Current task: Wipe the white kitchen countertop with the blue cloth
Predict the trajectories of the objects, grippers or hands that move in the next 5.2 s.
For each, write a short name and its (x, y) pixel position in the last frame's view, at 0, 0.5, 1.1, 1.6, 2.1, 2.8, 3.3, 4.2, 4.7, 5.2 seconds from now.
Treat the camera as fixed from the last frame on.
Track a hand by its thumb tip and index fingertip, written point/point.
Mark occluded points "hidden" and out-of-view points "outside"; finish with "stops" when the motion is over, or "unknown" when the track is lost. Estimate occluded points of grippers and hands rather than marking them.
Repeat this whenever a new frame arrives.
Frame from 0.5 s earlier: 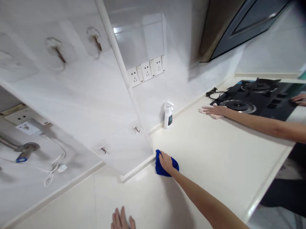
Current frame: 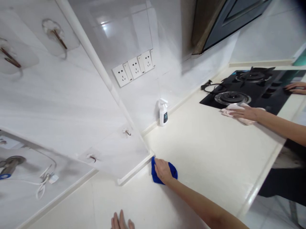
blue cloth: (164, 171) (164, 173) (137, 200) (133, 216) outside outside outside outside outside outside
right hand: (155, 167)/(152, 161) (158, 166)/(159, 156) (130, 199)/(128, 184) (128, 217)/(125, 201) (145, 205)/(146, 216) outside/(140, 222) (152, 221)/(154, 222) outside outside outside

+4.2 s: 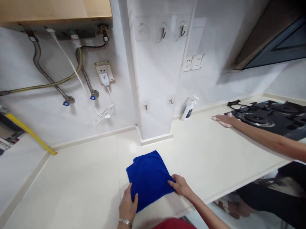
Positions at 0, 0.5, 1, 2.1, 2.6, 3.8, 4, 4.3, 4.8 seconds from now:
blue cloth: (150, 179) (150, 177) (148, 176) (140, 155) (141, 178) (141, 178) (138, 174) (132, 166) (134, 151)
left hand: (133, 192)/(130, 182) (156, 155)/(155, 148) (143, 150)/(142, 150) (119, 148)/(119, 148) (122, 196)/(122, 195) (148, 183)/(144, 173) (142, 179)/(140, 166) (131, 164)/(132, 155) (138, 148)/(137, 142)
right hand: (169, 181)/(172, 183) (168, 184)/(167, 181) (166, 168)/(167, 171) (159, 147)/(156, 144) (164, 192)/(158, 192) (158, 175)/(159, 175) (166, 171)/(165, 168) (175, 167)/(175, 162) (175, 167)/(175, 161)

